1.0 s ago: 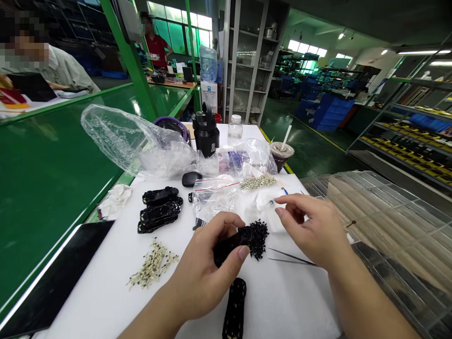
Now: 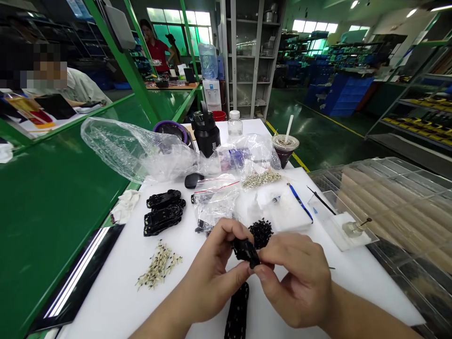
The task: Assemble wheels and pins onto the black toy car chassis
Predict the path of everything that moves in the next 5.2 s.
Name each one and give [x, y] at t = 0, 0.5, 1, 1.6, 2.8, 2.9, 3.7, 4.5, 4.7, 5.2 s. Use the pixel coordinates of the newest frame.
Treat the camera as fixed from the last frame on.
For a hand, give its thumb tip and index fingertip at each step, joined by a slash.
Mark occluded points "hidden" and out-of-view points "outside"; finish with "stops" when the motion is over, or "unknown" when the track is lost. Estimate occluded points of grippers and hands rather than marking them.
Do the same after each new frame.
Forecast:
black toy car chassis: [246, 251] [245, 261] [228, 239] [186, 322] [183, 312] stops
black toy car chassis: [237, 313] [237, 313] [237, 313] [237, 313] [237, 313] [237, 313] [237, 313] [236, 313] [238, 315] [244, 319]
left hand: [252, 261]/[242, 243] [249, 271]/[238, 254] [231, 247]/[233, 231] [196, 316]/[189, 298] [192, 311]/[188, 290] [192, 310]/[187, 290] outside/[232, 317] [244, 325]/[231, 300] [243, 321]/[234, 300] [242, 323]/[240, 309]
right hand: [264, 269]/[258, 270] [264, 281]/[256, 279] [278, 249]/[265, 243] [267, 256]/[253, 260] [264, 248]/[266, 257] [264, 247]/[266, 257] [265, 243]/[266, 250] [262, 246]/[261, 256] [262, 247]/[261, 257] [263, 250]/[261, 258]

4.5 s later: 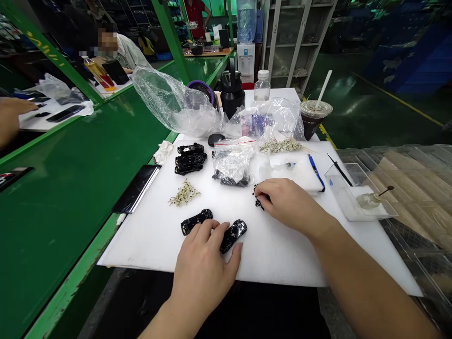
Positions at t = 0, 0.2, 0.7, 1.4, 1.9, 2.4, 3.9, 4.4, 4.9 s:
black toy car chassis: [233, 235] [234, 236] [237, 238] [237, 239] [251, 229] stops
clear zip bag with red seal: [233, 163] [233, 163] [233, 163] [233, 163] [233, 163] [233, 163] [236, 158] [244, 164] [247, 167]
left hand: [237, 242]/[230, 225] [237, 239]/[232, 226] [236, 240]/[235, 229] [232, 248]/[233, 227] [256, 242]/[247, 220] [203, 204]/[204, 194] [219, 131]/[215, 149] [217, 163]/[218, 177] [241, 170]/[245, 159]
right hand: [263, 195]/[261, 203] [263, 195]/[261, 203] [263, 198]/[260, 204] [266, 192]/[260, 199] [275, 192]/[267, 194] [275, 188]/[268, 195] [262, 180]/[259, 176] [259, 166]/[253, 168] [258, 171]/[252, 173]

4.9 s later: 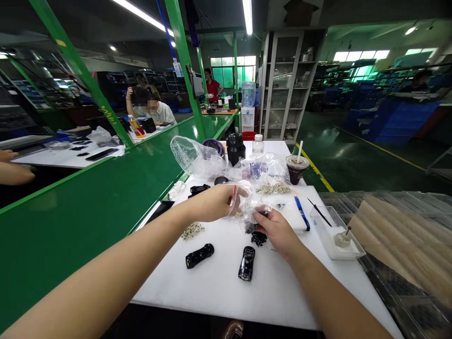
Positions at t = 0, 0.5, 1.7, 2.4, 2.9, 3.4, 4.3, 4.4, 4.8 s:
clear zip bag with red seal: [247, 206] [229, 209] [224, 208] stops
left hand: [241, 210]/[245, 201] [215, 219]/[221, 208] [210, 210]/[207, 213] [209, 211]/[210, 209] [210, 212]/[212, 210] [213, 214]/[215, 216] [216, 210]/[218, 217] unknown
right hand: [253, 211]/[250, 212] [227, 217]/[229, 222] [238, 224]/[235, 218] [238, 210]/[242, 203] [232, 210]/[232, 211] [233, 208]/[233, 209] stops

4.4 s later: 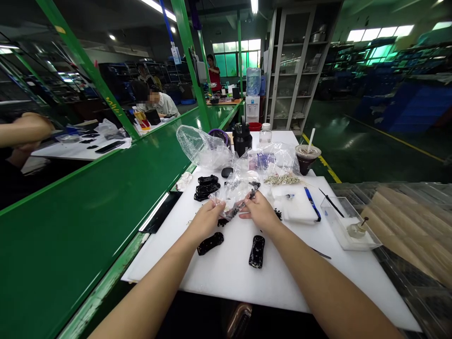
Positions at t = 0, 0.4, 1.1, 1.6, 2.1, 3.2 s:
clear zip bag with red seal: [234, 196] [234, 195] [236, 192] [236, 193] [237, 190] [235, 183]

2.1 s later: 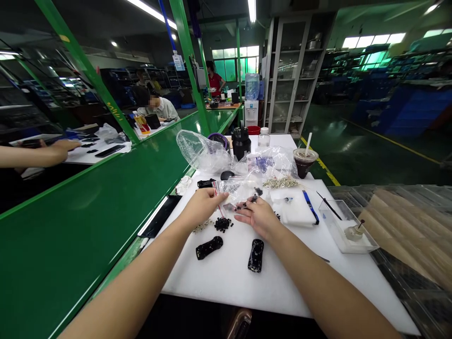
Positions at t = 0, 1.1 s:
left hand: [229, 192]/[219, 206] [232, 171]/[231, 173]

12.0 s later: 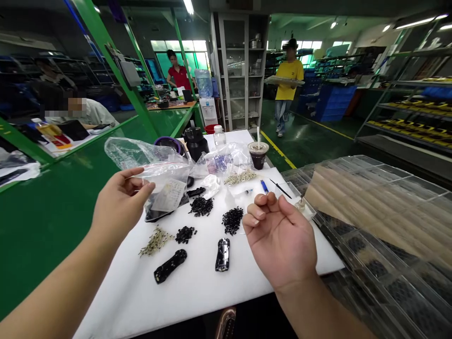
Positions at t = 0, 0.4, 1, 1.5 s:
clear zip bag with red seal: [166, 190] [182, 209] [195, 201] [180, 203]
left hand: [157, 182]/[146, 171] [171, 206]/[156, 171] [177, 182]/[171, 182] [180, 176]/[179, 194]
right hand: [275, 196]/[271, 198] [215, 192]/[212, 186] [195, 187]/[202, 193] [171, 195]/[185, 196]

